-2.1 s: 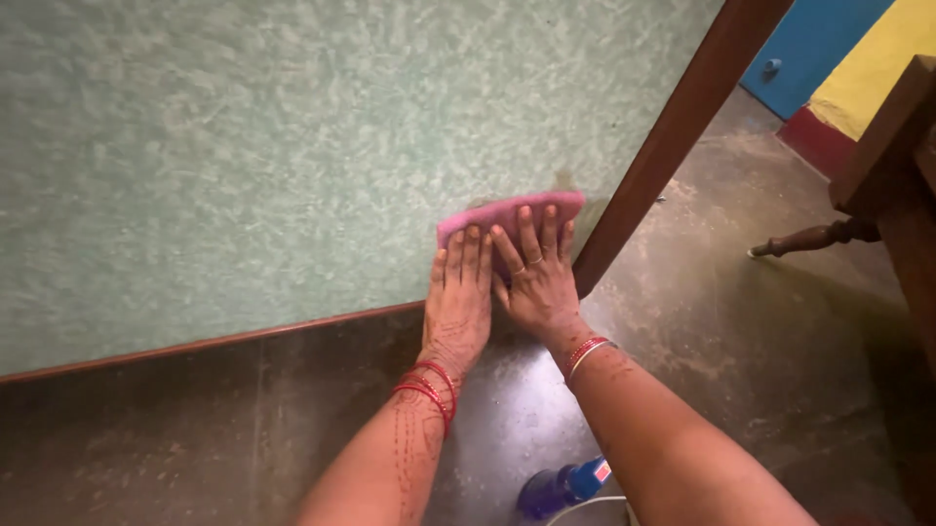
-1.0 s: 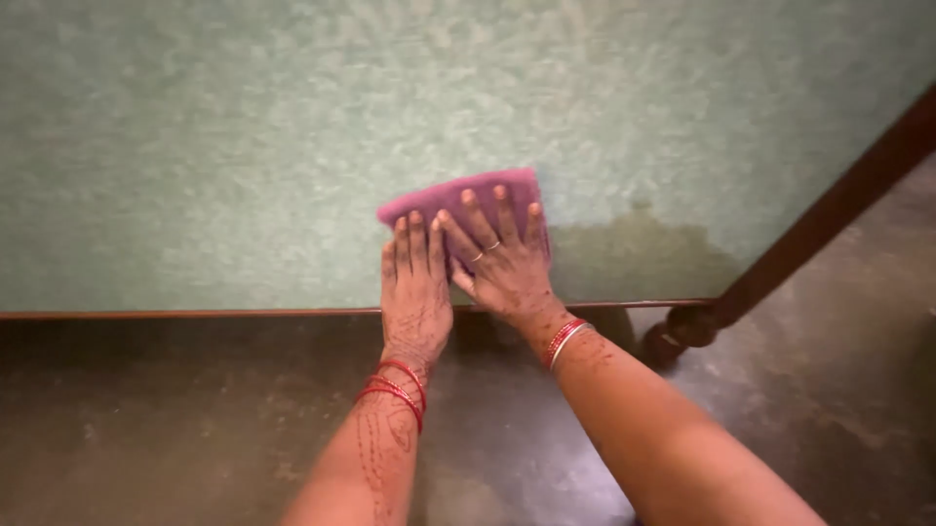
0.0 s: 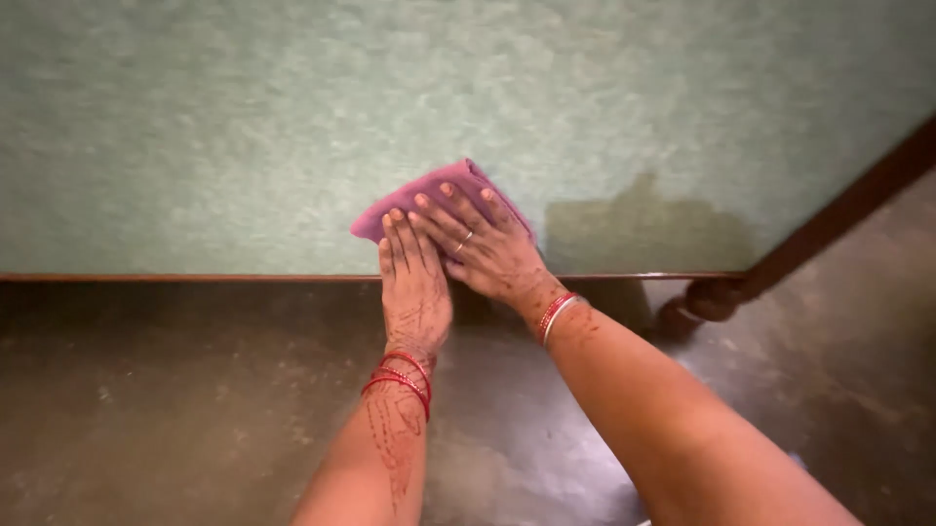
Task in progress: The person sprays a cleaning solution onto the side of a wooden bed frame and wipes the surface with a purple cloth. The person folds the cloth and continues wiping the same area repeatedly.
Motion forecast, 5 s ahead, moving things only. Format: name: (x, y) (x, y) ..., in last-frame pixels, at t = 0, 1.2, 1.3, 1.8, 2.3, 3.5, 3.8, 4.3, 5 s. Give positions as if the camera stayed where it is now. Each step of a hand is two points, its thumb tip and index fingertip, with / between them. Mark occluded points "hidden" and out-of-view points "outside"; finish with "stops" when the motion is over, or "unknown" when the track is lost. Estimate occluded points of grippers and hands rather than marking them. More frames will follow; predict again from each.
folded purple cloth: (443, 215) (672, 215) (677, 216) (712, 145) (537, 95) (528, 32) outside (852, 64) outside
left hand: (432, 267)/(411, 219) (629, 270)/(650, 220) (635, 271)/(657, 221) (645, 205)/(687, 134) (496, 180)/(500, 86) (522, 118)/(491, 27) (621, 98)/outside (778, 150)/(844, 49) (658, 68)/outside
right hand: (437, 253)/(414, 209) (651, 262)/(659, 212) (655, 263)/(665, 213) (646, 192)/(709, 133) (500, 148)/(520, 84) (522, 95)/(512, 16) (641, 78)/outside (782, 129)/(887, 24) (652, 45)/outside

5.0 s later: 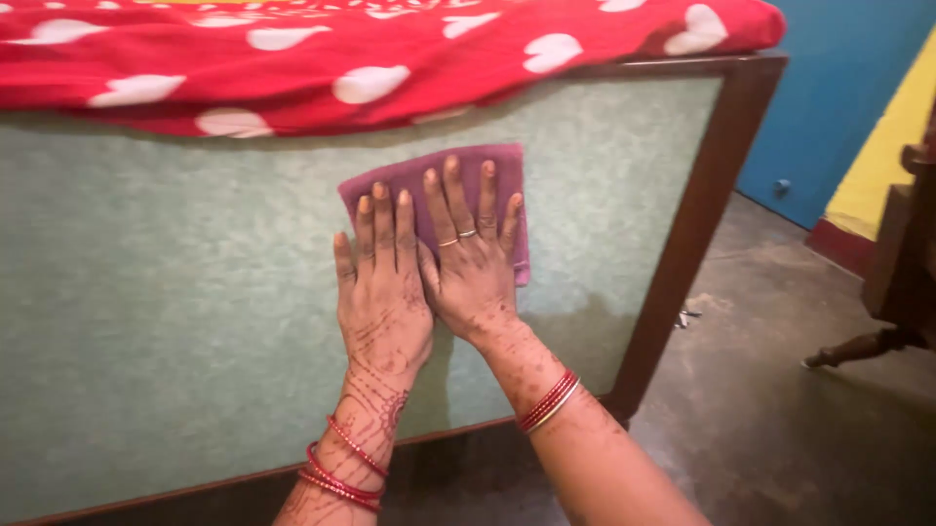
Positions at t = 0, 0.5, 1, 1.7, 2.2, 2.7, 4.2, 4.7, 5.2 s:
folded purple cloth: (439, 215) (305, 296) (322, 221) (487, 156) (604, 146) (614, 156) (311, 262) (462, 226) (580, 236)
left hand: (418, 261)/(399, 197) (308, 344)/(249, 302) (323, 260)/(264, 209) (481, 212)/(456, 138) (586, 202)/(587, 131) (576, 209)/(596, 141) (325, 305)/(273, 255) (458, 282)/(444, 222) (550, 280)/(567, 224)
right hand: (418, 247)/(433, 174) (287, 330)/(260, 283) (312, 251)/(282, 195) (479, 199)/(484, 133) (588, 192)/(614, 127) (577, 197)/(613, 144) (309, 291)/(276, 245) (466, 258)/(456, 210) (558, 263)/(584, 217)

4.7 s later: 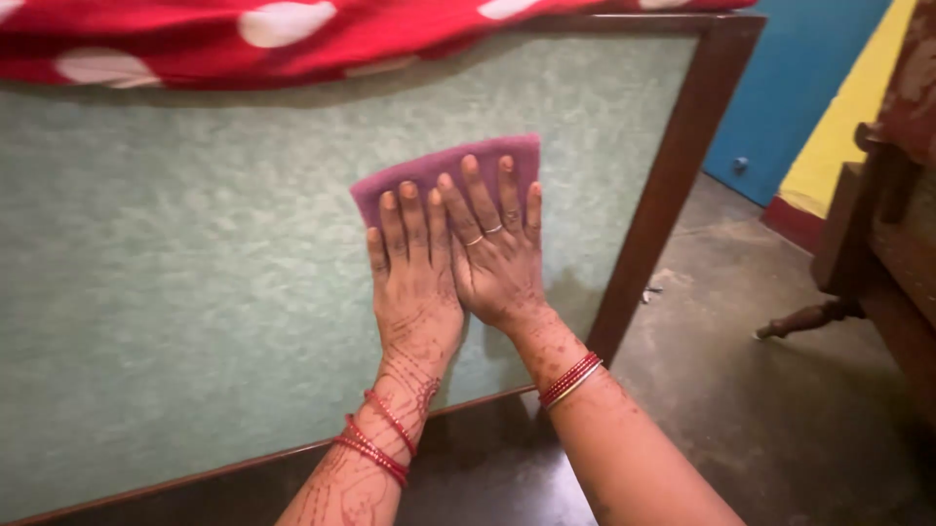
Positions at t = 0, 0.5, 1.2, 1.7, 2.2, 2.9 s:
folded purple cloth: (450, 196) (572, 208) (425, 222) (301, 285) (286, 267) (295, 197)
left hand: (444, 256)/(430, 190) (540, 254)/(559, 195) (405, 266)/(397, 208) (301, 331)/(261, 285) (292, 320)/(242, 265) (309, 244)/(253, 183)
right hand: (454, 230)/(444, 177) (548, 236)/(578, 187) (413, 251)/(419, 192) (291, 316)/(264, 269) (277, 295)/(243, 251) (296, 231)/(268, 165)

